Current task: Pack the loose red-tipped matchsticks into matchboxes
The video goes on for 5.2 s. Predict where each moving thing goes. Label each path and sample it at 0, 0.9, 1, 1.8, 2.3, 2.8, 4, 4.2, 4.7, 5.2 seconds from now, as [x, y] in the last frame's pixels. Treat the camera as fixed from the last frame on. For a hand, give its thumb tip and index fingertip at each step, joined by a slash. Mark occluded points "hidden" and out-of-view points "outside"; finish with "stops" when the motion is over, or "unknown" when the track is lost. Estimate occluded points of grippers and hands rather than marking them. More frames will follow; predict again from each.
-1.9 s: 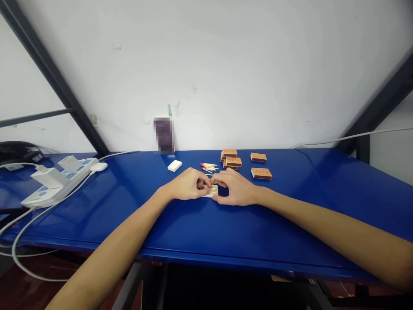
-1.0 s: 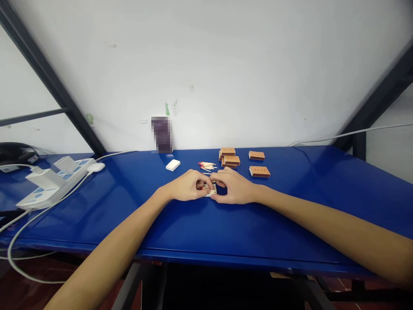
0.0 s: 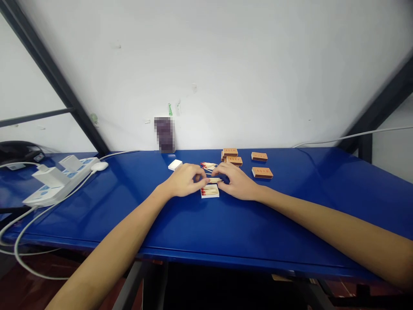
small bunch of red-tipped matchsticks: [214, 180] [211, 183] [211, 182] [212, 182] [212, 182] [212, 181] [212, 181] [213, 181] [215, 181] [212, 193]
left hand: [208, 180]/[204, 184] [204, 177]/[201, 183] [207, 180]/[206, 183] [206, 180]/[210, 181] [207, 181]/[212, 181] [212, 184]/[212, 182] [211, 183]/[210, 184] [211, 183]/[210, 183] [202, 184]/[212, 171] [204, 188]/[209, 185]
right hand: [220, 181]/[213, 178] [215, 182]/[215, 184] [214, 182]/[213, 184] [218, 180]/[218, 181] [215, 181]/[211, 184] [214, 182]/[210, 184] [213, 182]/[209, 182] [214, 182]/[209, 182] [216, 182]/[212, 182] [215, 195]/[209, 195]

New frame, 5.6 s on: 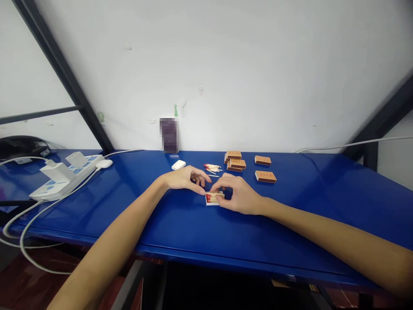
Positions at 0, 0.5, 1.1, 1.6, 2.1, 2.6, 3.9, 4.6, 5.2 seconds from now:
white matchbox tray: [214, 200] [214, 200] [214, 200] [214, 198] [214, 201] [216, 191] hidden hidden hidden
white matchbox tray: [179, 164] [179, 164] [179, 164] [179, 164] [179, 164] [179, 164] [179, 164] [184, 166] [212, 193]
orange matchbox sleeve: [265, 177] [265, 177] [265, 177] [265, 177] [265, 177] [265, 176] [230, 190] [238, 157] [238, 160]
left hand: [205, 195]/[211, 185] [210, 196]/[212, 188] [211, 193]/[211, 189] [210, 202]/[211, 192] [218, 202]/[212, 193] [222, 203]/[222, 192] [232, 208]/[236, 175] [186, 169]/[188, 160] [208, 178]/[210, 180]
right hand: [218, 196]/[211, 195] [216, 197]/[210, 196] [226, 188]/[219, 189] [219, 192]/[216, 195] [215, 189]/[220, 197] [268, 185]/[260, 174] [231, 198]/[222, 186] [239, 165]/[236, 160] [222, 182]/[212, 167]

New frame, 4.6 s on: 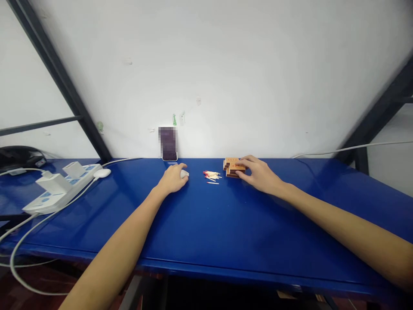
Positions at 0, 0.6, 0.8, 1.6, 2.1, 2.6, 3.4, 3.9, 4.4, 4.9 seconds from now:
white matchbox tray: [183, 174] [212, 201] [212, 201] [218, 212] [221, 207] [219, 203] [221, 204] [221, 204] [223, 204] [220, 206]
pile of red-tipped matchsticks: [212, 176] [212, 176] [210, 177] [224, 190] [227, 188] [222, 191] stops
left hand: [186, 177]/[187, 168] [208, 186]/[210, 188] [194, 176]/[197, 180] [221, 213]/[221, 198] [224, 218]/[216, 206] [224, 215]/[210, 201] [228, 217]/[213, 204] [226, 216]/[213, 204] [221, 200]/[213, 203] [208, 189]/[213, 186]
right hand: [237, 172]/[234, 167] [221, 190]/[211, 175] [211, 185]/[206, 169] [220, 191]/[217, 192] [222, 190]/[219, 190] [224, 184]/[223, 184] [219, 206]/[216, 208] [225, 201]/[220, 208] [226, 191]/[219, 190] [222, 195]/[215, 191]

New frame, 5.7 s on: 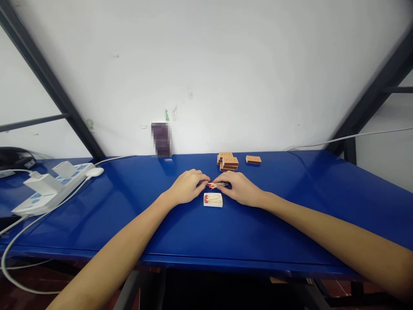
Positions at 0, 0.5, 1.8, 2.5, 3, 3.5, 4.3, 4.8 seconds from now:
left hand: [207, 182]/[211, 182] [203, 180]/[208, 180] [208, 190]/[204, 195] [212, 192]/[208, 198] [212, 192]/[208, 197] [217, 198]/[206, 200] [207, 183]/[207, 188] [207, 185]/[212, 179]
right hand: [215, 186]/[210, 186] [217, 185]/[210, 186] [221, 196]/[212, 195] [222, 191]/[219, 194] [222, 187]/[218, 188] [220, 186]/[217, 188] [217, 188]/[215, 186] [230, 185]/[223, 184]

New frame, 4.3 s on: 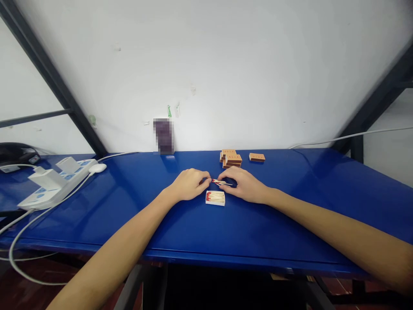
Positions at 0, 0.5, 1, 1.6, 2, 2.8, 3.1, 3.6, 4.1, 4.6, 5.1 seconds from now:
left hand: [210, 180]/[209, 185] [210, 182]/[215, 176] [211, 179]/[214, 181] [210, 179]/[215, 179] [215, 181]/[217, 182] stops
right hand: [220, 185]/[218, 183] [233, 183]/[225, 181] [227, 181]/[219, 179] [227, 180]/[218, 177] [221, 182]/[218, 179] stops

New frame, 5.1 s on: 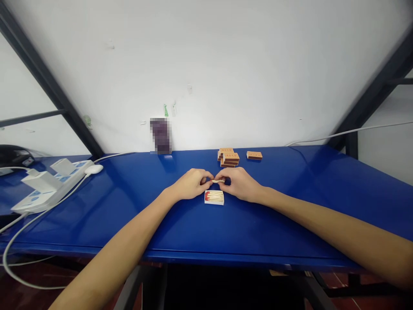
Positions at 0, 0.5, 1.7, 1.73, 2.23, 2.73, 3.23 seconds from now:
white matchbox tray: [214, 197] [215, 198] [217, 191] [217, 191] [215, 186] stops
orange matchbox sleeve: [254, 155] [254, 155] hidden hidden [254, 159] [233, 182] [228, 182]
pile of red-tipped matchsticks: [218, 181] [217, 192] hidden hidden hidden hidden hidden
left hand: [212, 182]/[214, 183] [211, 208]/[210, 191] [217, 197]/[212, 185] [217, 194]/[213, 184] [216, 192]/[219, 183] [213, 186]/[219, 178] [215, 190]/[217, 176]
right hand: [220, 182]/[214, 183] [218, 194]/[214, 195] [236, 164]/[228, 164] [240, 160]/[232, 158] [250, 164]/[244, 160] [231, 188]/[222, 180] [224, 190]/[221, 180]

